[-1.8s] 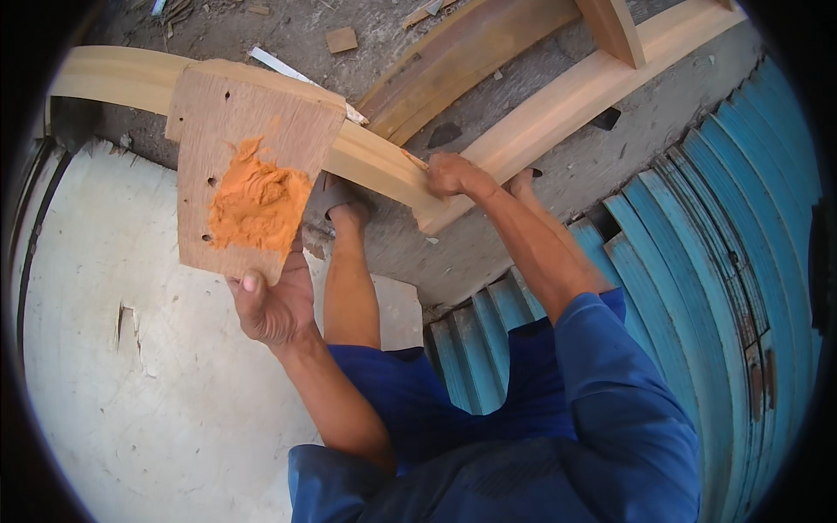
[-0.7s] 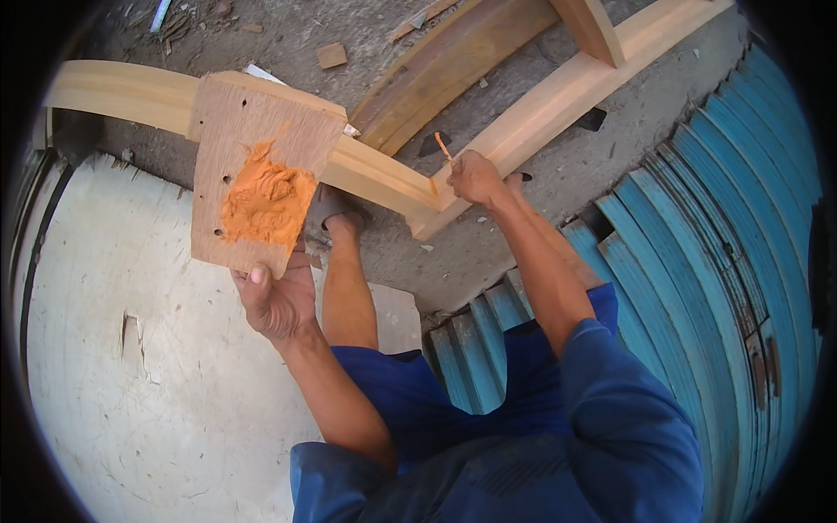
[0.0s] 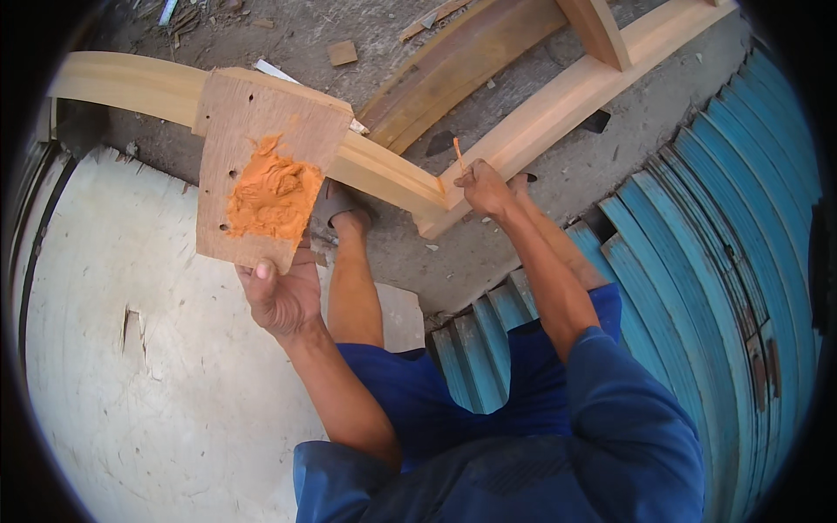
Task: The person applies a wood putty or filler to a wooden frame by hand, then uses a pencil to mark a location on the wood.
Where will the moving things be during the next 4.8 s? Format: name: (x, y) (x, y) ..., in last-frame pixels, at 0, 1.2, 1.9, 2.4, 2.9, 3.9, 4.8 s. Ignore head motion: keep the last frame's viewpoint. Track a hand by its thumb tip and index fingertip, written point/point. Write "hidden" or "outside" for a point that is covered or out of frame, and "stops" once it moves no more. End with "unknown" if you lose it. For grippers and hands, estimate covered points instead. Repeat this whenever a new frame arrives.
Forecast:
wooden board with orange putty: (268, 170) (326, 136) (529, 363) (588, 379) (523, 416) (765, 272) (797, 210)
thin putty applicator stick: (459, 154) (536, 171) (626, 232) (637, 270) (675, 255) (783, 246) (810, 263)
left hand: (264, 266)/(239, 201) (310, 228)/(278, 169) (526, 426)/(486, 372) (563, 437)/(544, 391) (506, 452)/(484, 420) (750, 329)/(747, 285) (789, 281)/(779, 227)
right hand: (459, 175)/(464, 178) (543, 195)/(541, 196) (629, 256)/(619, 250) (635, 279)/(629, 281) (670, 265)/(663, 264) (782, 255)/(781, 247) unknown

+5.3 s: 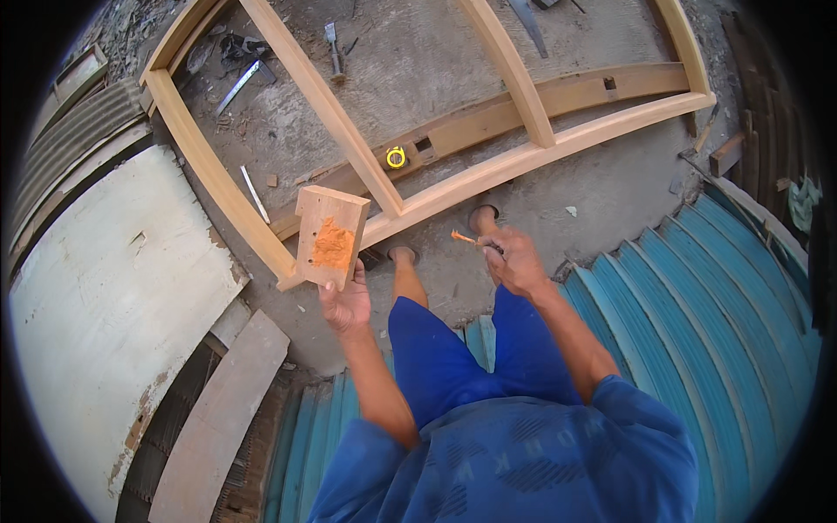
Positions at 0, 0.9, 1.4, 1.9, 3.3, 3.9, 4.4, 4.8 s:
wooden board with orange putty: (330, 237) (326, 216) (320, 209) (327, 202) stops
thin putty applicator stick: (468, 241) (411, 198) (415, 196) (412, 202) (410, 207) (413, 196) (411, 205) (411, 204)
left hand: (330, 282)/(320, 249) (322, 248)/(318, 231) (317, 240)/(313, 224) (322, 232)/(316, 217) stops
right hand: (488, 249)/(484, 238) (420, 207)/(421, 202) (423, 199)/(424, 201) (421, 205)/(421, 206) (417, 214)/(419, 215) (419, 203)/(422, 206) (415, 211)/(420, 214) (416, 212)/(421, 215)

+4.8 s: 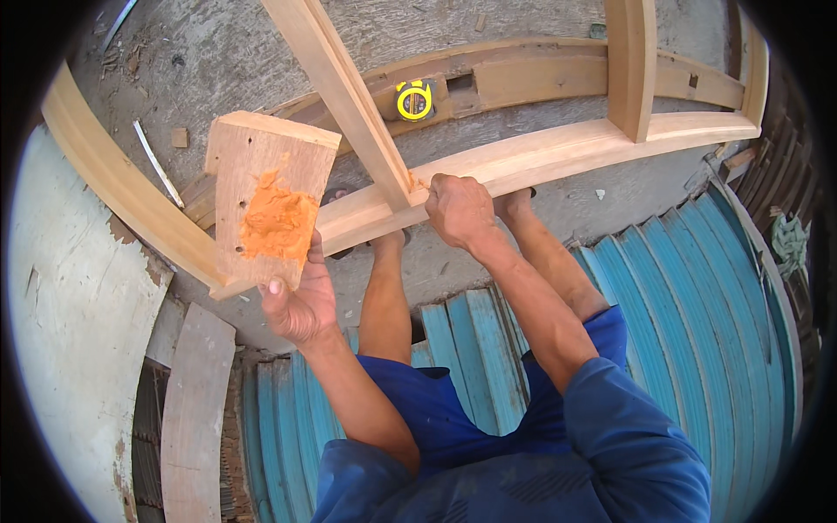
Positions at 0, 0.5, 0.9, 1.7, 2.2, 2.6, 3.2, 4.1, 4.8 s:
thin putty applicator stick: (422, 184) (418, 172) (418, 177) (415, 190) (417, 198) (426, 185) (425, 174) (439, 147) (429, 161)
right hand: (432, 200)/(437, 202) (429, 183)/(430, 181) (433, 183)/(434, 185) (425, 217)/(427, 209) (427, 210)/(429, 215) (440, 195)/(442, 195) (435, 182)/(439, 183) (454, 172)/(446, 164) (436, 180)/(419, 163)

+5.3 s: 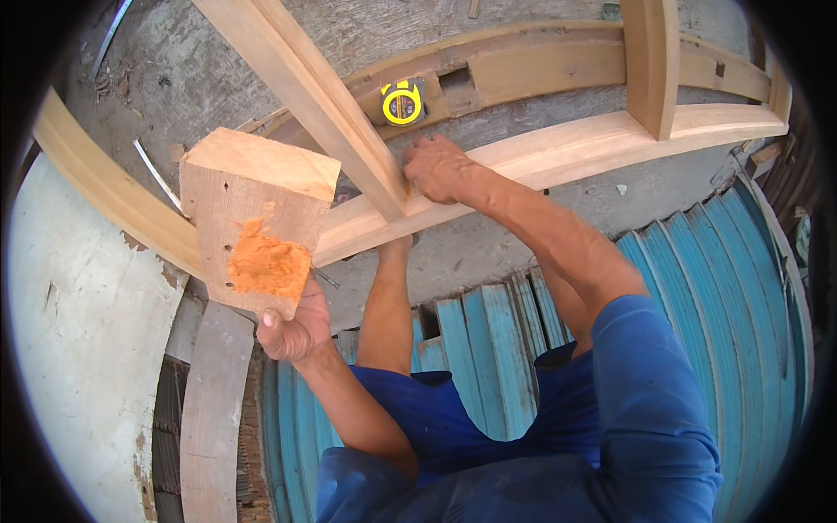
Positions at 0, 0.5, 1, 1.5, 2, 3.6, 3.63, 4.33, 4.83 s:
wooden board with orange putty: (260, 222) (253, 227) (267, 220) (286, 216) (262, 227) (258, 224) (258, 223) (262, 237) (269, 265)
thin putty applicator stick: hidden hidden hidden (340, 251) (410, 176) (409, 192) (411, 193) (432, 213) (290, 289)
left hand: (271, 315)/(242, 247) (270, 318)/(240, 249) (277, 312)/(246, 241) (287, 310)/(263, 234) (268, 316)/(241, 246) (262, 314)/(236, 242) (262, 314)/(236, 243) (264, 314)/(246, 264) (277, 320)/(265, 276)
right hand: (423, 182)/(416, 180) (422, 185)/(415, 184) (444, 211)/(445, 204) (361, 263)/(365, 245) (424, 185)/(426, 183) (418, 208)/(424, 207) (420, 212)/(425, 212) (453, 230)/(453, 220) (324, 303)/(307, 293)

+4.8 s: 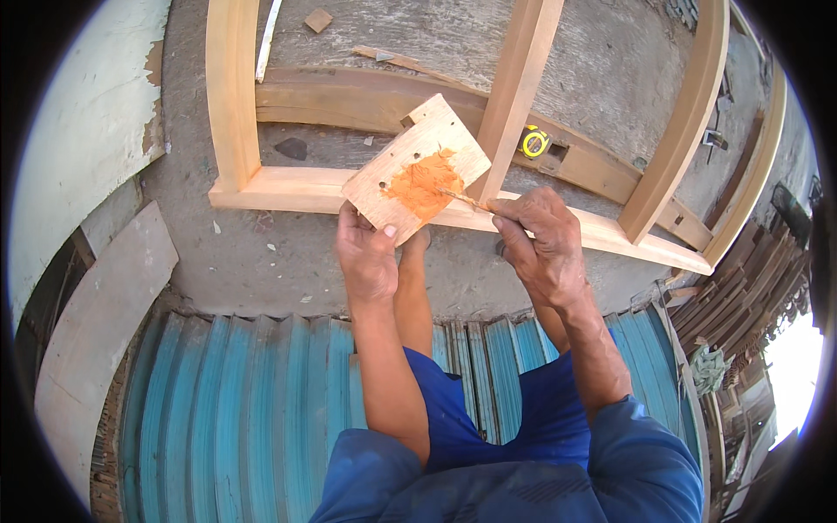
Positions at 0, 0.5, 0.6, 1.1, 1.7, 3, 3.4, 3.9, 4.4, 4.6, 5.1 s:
wooden board with orange putty: (417, 171) (426, 169) (429, 168) (430, 168) (394, 161) (341, 162) (341, 161) (338, 161) (332, 163) stops
left hand: (394, 225)/(369, 182) (401, 220)/(378, 178) (404, 219)/(380, 178) (405, 219)/(380, 178) (371, 215)/(347, 180) (326, 221)/(313, 185) (325, 221)/(313, 186) (322, 221)/(311, 186) (316, 224)/(306, 186) stops
right hand: (504, 225)/(499, 208) (497, 225)/(491, 211) (496, 223)/(490, 210) (489, 215)/(484, 204) (502, 211)/(496, 207) (485, 194)/(486, 194) (482, 197)/(482, 197) (482, 203)/(480, 203) (481, 188)/(484, 187) (480, 182)/(487, 185) (485, 209)/(487, 208)

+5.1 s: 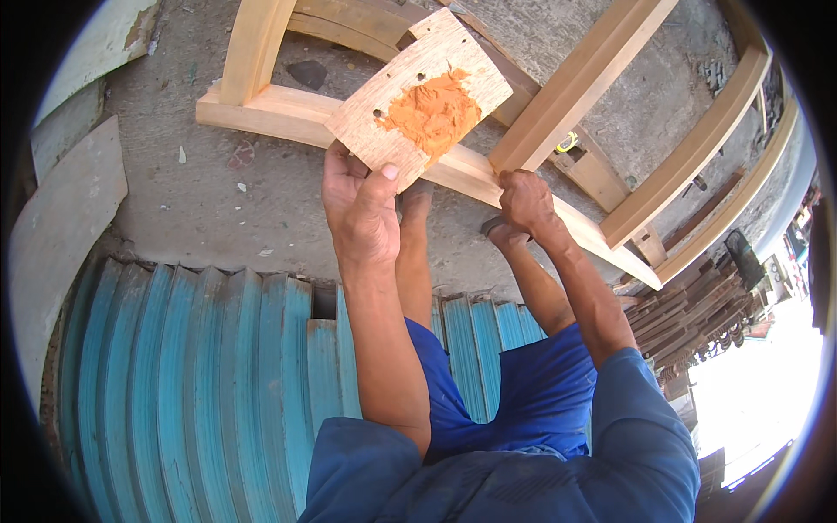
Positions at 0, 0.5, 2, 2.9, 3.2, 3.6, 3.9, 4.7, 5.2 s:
wooden board with orange putty: (420, 101) (423, 103) (433, 102) (433, 100) (443, 99) (434, 103) (459, 102) (499, 93) (528, 97)
thin putty applicator stick: (496, 177) hidden hidden hidden hidden hidden hidden (510, 180) (511, 166)
left hand: (392, 168)/(358, 119) (396, 169)/(360, 119) (405, 169)/(369, 116) (409, 165)/(371, 114) (411, 165)/(375, 114) (410, 167)/(370, 116) (428, 165)/(386, 113) (502, 162)/(447, 93) (538, 172)/(484, 95)
right hand: (506, 189)/(506, 187) (511, 179)/(512, 178) (512, 186)/(511, 187) (504, 184)/(502, 187) (500, 161)/(501, 164) (507, 180)/(506, 182) (504, 185)/(501, 188) (518, 194)/(512, 193) (526, 182)/(519, 177)

